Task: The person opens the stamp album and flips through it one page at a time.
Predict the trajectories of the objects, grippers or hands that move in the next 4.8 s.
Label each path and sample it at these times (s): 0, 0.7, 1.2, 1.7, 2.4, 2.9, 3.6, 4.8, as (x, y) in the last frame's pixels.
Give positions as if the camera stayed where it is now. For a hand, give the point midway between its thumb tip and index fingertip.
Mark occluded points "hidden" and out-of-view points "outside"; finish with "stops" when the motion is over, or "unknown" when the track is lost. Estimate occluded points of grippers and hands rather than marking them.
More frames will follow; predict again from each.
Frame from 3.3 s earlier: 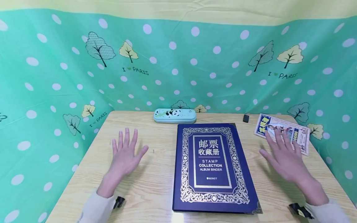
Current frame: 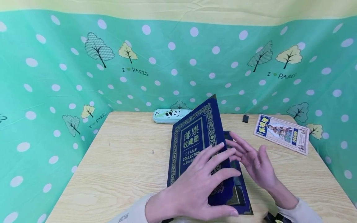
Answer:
blue stamp album binder: (201, 159) (192, 162) (185, 165) (174, 165) (167, 167) (167, 169) (169, 169) (170, 169)
left hand: (236, 195) (202, 170) (169, 145) (135, 146) (90, 156) (89, 164) (105, 169) (133, 169)
right hand: (246, 139) (226, 146) (222, 158) (222, 164) (222, 164) (222, 164) (223, 163) (223, 155)

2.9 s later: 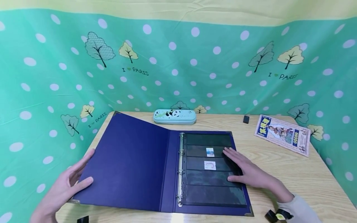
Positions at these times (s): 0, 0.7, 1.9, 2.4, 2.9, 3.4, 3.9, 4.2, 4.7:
left hand: (88, 164) (105, 170) (133, 169) (144, 169) stops
right hand: (223, 165) (224, 164) (224, 156) (225, 148) stops

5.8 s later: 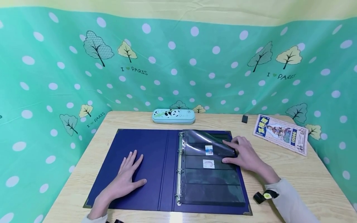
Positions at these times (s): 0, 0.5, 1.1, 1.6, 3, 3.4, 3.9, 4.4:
black album page with blue and white stamps: (210, 167) (211, 167) (211, 164) (209, 165) (196, 164) (194, 162) (183, 159) (170, 157)
left hand: (143, 169) (143, 169) (152, 164) (170, 166) (191, 153) (186, 151) (171, 144) (156, 140)
right hand: (222, 151) (229, 146) (233, 149) (224, 148) (224, 153) (226, 150) (224, 143) (225, 141)

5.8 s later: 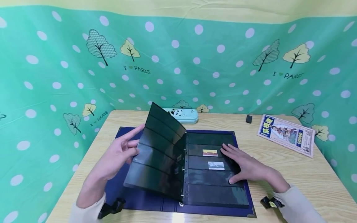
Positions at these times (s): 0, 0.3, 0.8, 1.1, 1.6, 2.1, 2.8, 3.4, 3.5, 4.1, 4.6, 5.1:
black album page with blue and white stamps: (158, 157) (155, 158) (152, 162) (152, 163) (152, 165) (154, 166) stops
left hand: (140, 138) (135, 139) (127, 145) (126, 148) (129, 152) (133, 155) (137, 160) (142, 162) stops

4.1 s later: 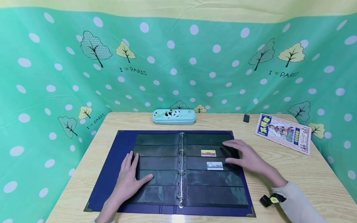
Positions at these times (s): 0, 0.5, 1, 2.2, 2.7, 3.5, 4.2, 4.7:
black album page with red-yellow and gray stamps: (214, 168) (214, 168) (213, 169) (213, 169) (213, 168) (213, 166) (211, 167) (199, 169)
right hand: (223, 153) (222, 150) (223, 150) (230, 150) (234, 158) (234, 161) (229, 164) (225, 158)

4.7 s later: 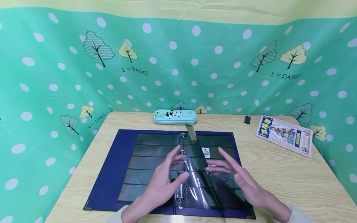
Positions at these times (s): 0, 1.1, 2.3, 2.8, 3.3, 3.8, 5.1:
black album page with red-yellow and gray stamps: (199, 170) (192, 169) (175, 165) (163, 162) (158, 162) (155, 161) (152, 167)
left hand: (183, 160) (180, 160) (156, 152) (145, 146) (138, 144) (130, 145) (126, 155)

